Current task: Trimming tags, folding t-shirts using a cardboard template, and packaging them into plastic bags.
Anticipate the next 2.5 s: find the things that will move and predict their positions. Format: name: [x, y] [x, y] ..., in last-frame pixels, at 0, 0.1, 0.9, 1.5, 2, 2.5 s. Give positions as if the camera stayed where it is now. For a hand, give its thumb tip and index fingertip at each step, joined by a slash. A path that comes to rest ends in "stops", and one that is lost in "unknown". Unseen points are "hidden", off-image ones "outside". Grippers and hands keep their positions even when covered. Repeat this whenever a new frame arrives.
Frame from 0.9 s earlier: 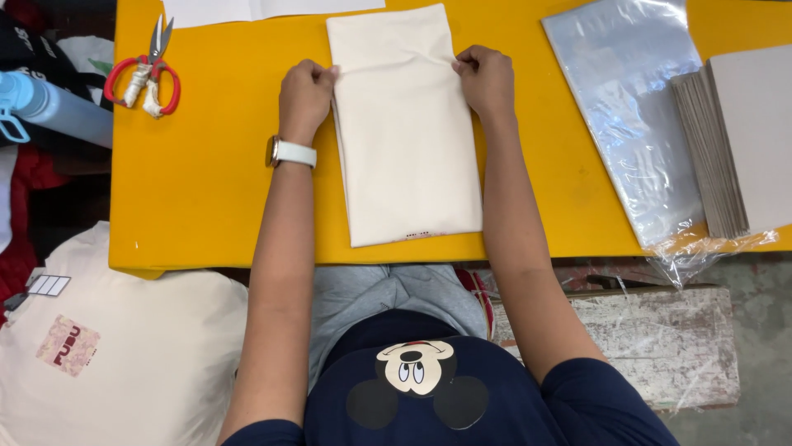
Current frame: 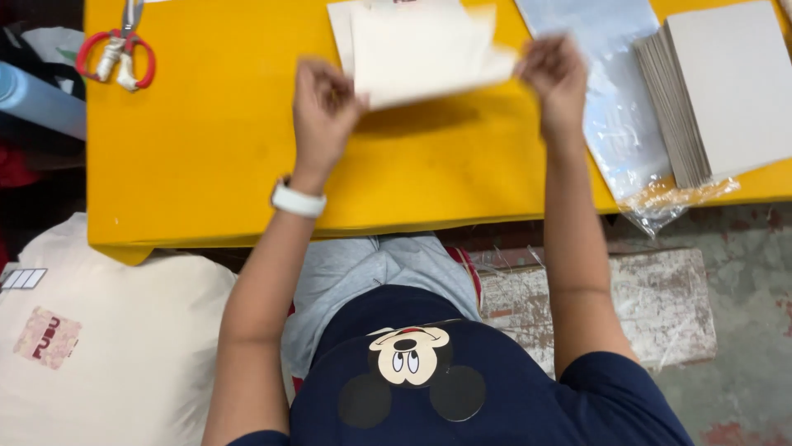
cream folded t-shirt: [421, 52] [416, 78] [407, 78] [403, 66] stops
left hand: [363, 89]/[334, 77] [374, 131]/[355, 123] [389, 110]/[394, 107] [388, 145]/[394, 138] [462, 123]/[458, 90] [471, 106]/[458, 100]
right hand: [517, 66]/[531, 51] [502, 108]/[511, 102] [389, 169]/[389, 143] [428, 157]/[414, 151] [494, 95]/[486, 84] [487, 105]/[479, 103]

